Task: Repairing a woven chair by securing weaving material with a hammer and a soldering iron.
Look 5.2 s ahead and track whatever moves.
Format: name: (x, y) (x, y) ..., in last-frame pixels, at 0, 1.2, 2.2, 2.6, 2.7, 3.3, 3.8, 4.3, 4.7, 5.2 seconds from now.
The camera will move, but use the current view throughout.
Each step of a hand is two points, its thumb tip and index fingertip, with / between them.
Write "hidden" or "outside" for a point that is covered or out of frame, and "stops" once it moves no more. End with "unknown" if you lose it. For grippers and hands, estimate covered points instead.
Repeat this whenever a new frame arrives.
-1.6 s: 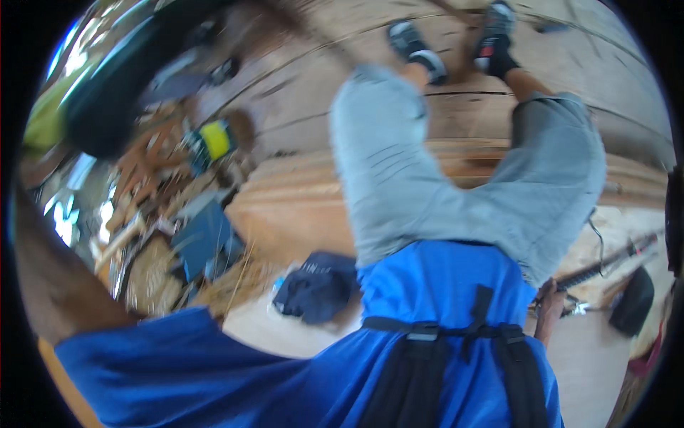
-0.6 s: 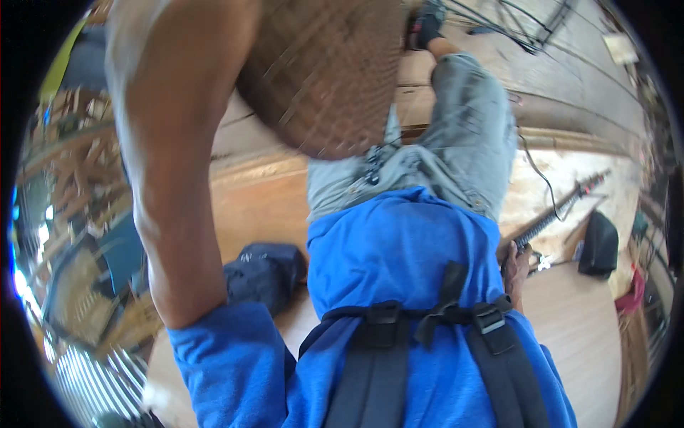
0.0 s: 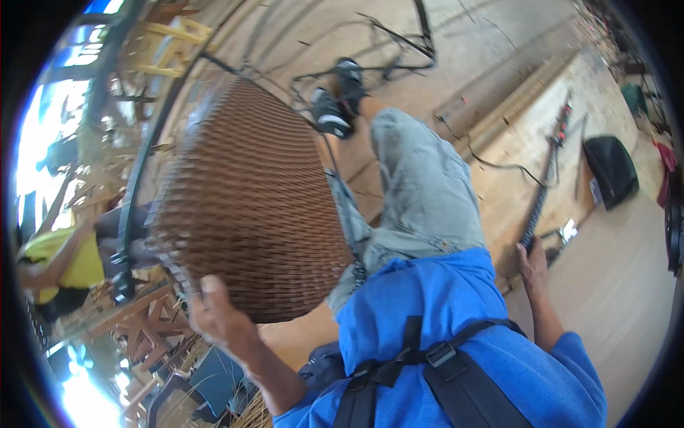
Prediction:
black metal chair with brown woven backrest: (262, 171) (194, 251) (301, 139) (324, 130) (330, 132) (341, 129) (292, 137) (274, 151) (272, 147) (293, 142)
black zippered tool pouch: (610, 170) (610, 170) (610, 170) (614, 171) (611, 165) (611, 159) (597, 163) (598, 169) (599, 156) (606, 172)
left hand: (207, 278)/(207, 261) (167, 280)/(179, 271) (176, 240)/(172, 237) (176, 171)/(166, 176) (174, 156)/(160, 163) (160, 119)/(141, 129) (124, 232)/(113, 231) (135, 282)/(124, 281) (138, 275)/(130, 273) (146, 281)/(144, 278)
right hand: (520, 245)/(532, 237) (518, 203)/(520, 196) (520, 173)/(523, 168) (601, 177)/(608, 184) (597, 167)/(605, 173) (587, 156)/(600, 155) (611, 165)/(611, 163) (605, 142)/(605, 141) (611, 149)/(615, 146) (607, 167)/(613, 160)

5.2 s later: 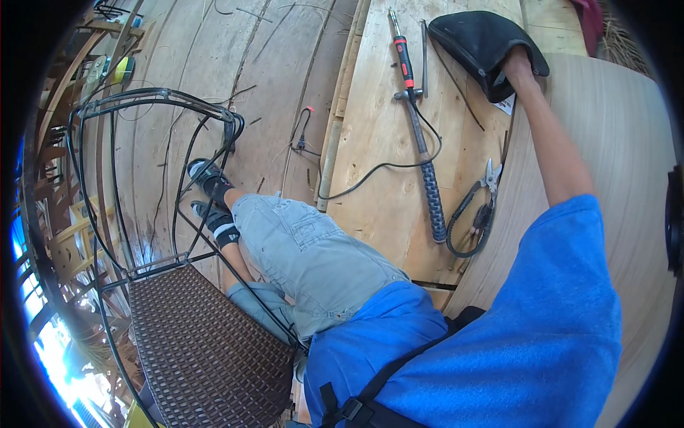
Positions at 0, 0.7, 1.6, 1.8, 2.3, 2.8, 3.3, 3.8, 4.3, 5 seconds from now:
black metal chair with brown woven backrest: (190, 305) (187, 335) outside outside outside outside outside outside outside outside
black zippered tool pouch: (485, 50) (463, 48) stops
curved metal awl with black handle: hidden (514, 103) (194, 410) (182, 421) (172, 422) (174, 420) (175, 421) (176, 427) outside (170, 416)
right hand: (484, 43)/(485, 29) (544, 101)/(553, 96) (198, 426)/(200, 397) outside/(178, 408) outside/(171, 412) outside/(167, 407) outside/(166, 411) outside/(166, 419) outside (172, 421)/(160, 411)

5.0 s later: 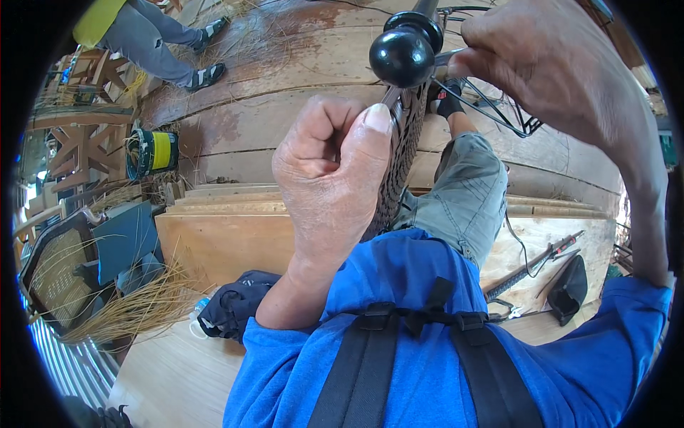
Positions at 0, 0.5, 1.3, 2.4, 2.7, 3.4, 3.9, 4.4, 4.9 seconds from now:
black metal chair with brown woven backrest: (408, 128) (404, 126) (416, 117) (424, 67) (439, 34) (448, 52) (449, 64) (447, 90) (439, 62)
curved metal awl with black handle: (451, 56) (448, 60) (446, 55) (432, 42) (520, 42) outside outside (483, 58) (527, 54)
left hand: (377, 109)/(367, 135) (377, 111)/(367, 137) (381, 100)/(381, 120) (392, 83)/(380, 91) (402, 71)/(380, 75) (383, 95)/(370, 96) (388, 100)/(366, 103) (428, 97)/(395, 67) (442, 120)/(420, 61)
right hand: (464, 65)/(501, 69) (461, 69)/(499, 70) (472, 61)/(505, 55) (439, 58)/(469, 42) (519, 55)/(534, 54) outside outside (434, 56)/(449, 45) (505, 14)/(504, 24)

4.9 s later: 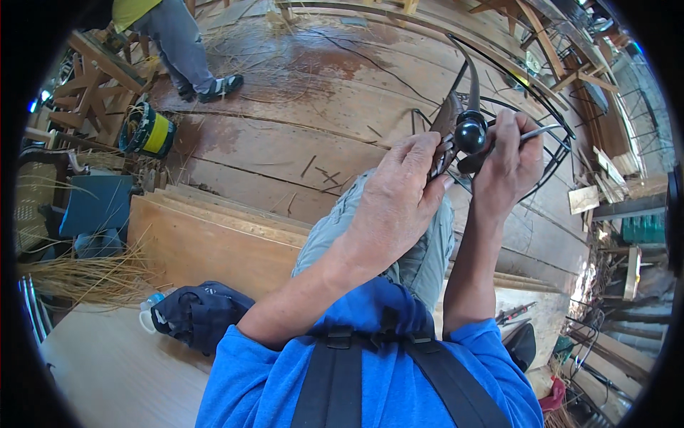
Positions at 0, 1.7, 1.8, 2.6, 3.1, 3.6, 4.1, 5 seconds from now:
black metal chair with brown woven backrest: (449, 139) (440, 132) (437, 132) (430, 134) (433, 135) (435, 148) (472, 162) (471, 147)
curved metal awl with black handle: (511, 144) hidden hidden (541, 154) hidden hidden hidden hidden
left hand: (439, 181)/(437, 136) (437, 188)/(446, 174) (442, 188)/(449, 176) (454, 177)/(453, 195) (458, 241)/(462, 171) (433, 209)/(440, 183) (424, 166)/(436, 157) (442, 210)/(439, 164)
right hand: (504, 114)/(501, 121) (513, 150)/(511, 145) (512, 150)/(510, 145) (515, 171)/(512, 161) (511, 159)/(500, 158) (538, 161)/(522, 173) (543, 195)/(524, 183) (498, 216)/(495, 207)

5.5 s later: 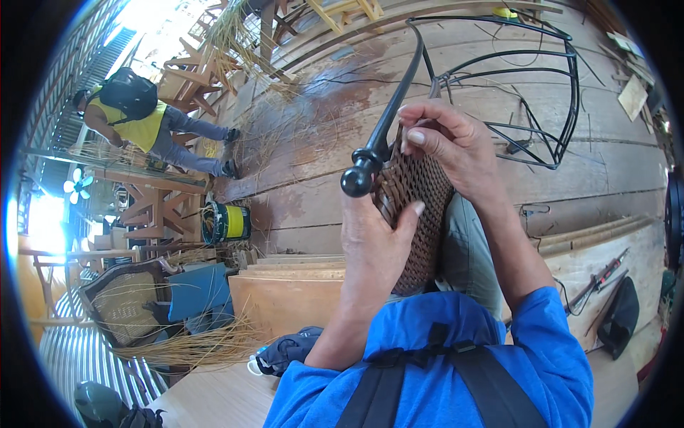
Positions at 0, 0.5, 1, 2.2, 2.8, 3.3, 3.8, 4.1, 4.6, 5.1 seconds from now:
black metal chair with brown woven backrest: (417, 187) (347, 199) (311, 206) (300, 215) (290, 208) (300, 212) (304, 202) (291, 216) (315, 226) (321, 237)
left hand: (409, 200)/(375, 171) (321, 209)/(299, 188) (286, 213)/(262, 198) (284, 209)/(262, 194) (282, 217)/(260, 195) (281, 204)/(271, 196) (276, 189)/(278, 194) (262, 194)/(278, 181) (289, 218)/(268, 184) (279, 176)/(284, 192)
right hand: (413, 135)/(401, 116) (329, 144)/(332, 135) (311, 162)/(298, 152) (283, 168)/(282, 163) (272, 181)/(276, 176) (280, 179)/(283, 176) (282, 181)/(285, 177) (289, 164)/(292, 168) (295, 143)/(292, 146) (292, 145)/(288, 149)

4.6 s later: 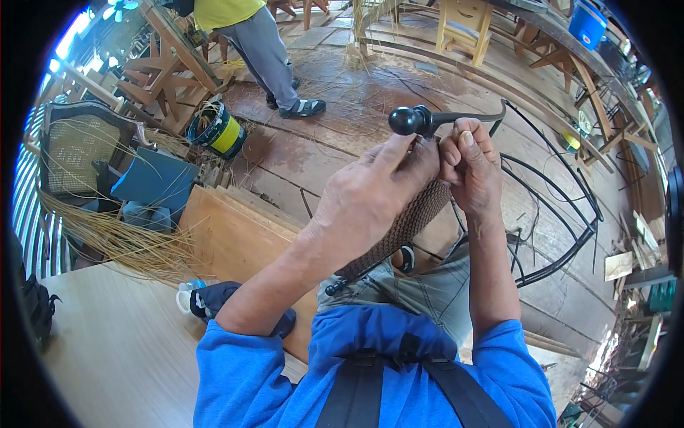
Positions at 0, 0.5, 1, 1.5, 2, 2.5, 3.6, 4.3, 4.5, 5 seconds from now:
black metal chair with brown woven backrest: (427, 209) (411, 219) (457, 194) (455, 204) (440, 190) (432, 182) (405, 210) (390, 210) stops
hammer with black textured grip: hidden hidden (500, 382) (500, 382) (498, 382) (505, 400) (480, 259) (430, 201) (432, 210) (430, 192)
left hand: (398, 182)/(425, 142) (424, 141)/(392, 153) (404, 110)/(375, 132) (440, 129)/(395, 135) (396, 101)/(356, 103) (381, 95)/(343, 93) (403, 185)/(409, 146) (407, 191)/(415, 155) (404, 188)/(414, 157) (401, 188)/(413, 158)
right hand: (468, 132)/(456, 130) (471, 133)/(456, 130) (452, 224)/(451, 206) (501, 389)/(500, 390) (487, 386)/(487, 393) (483, 417)/(483, 423) (504, 289)/(514, 277) (474, 242)/(492, 217) (470, 239)/(488, 215) (469, 241)/(488, 226)

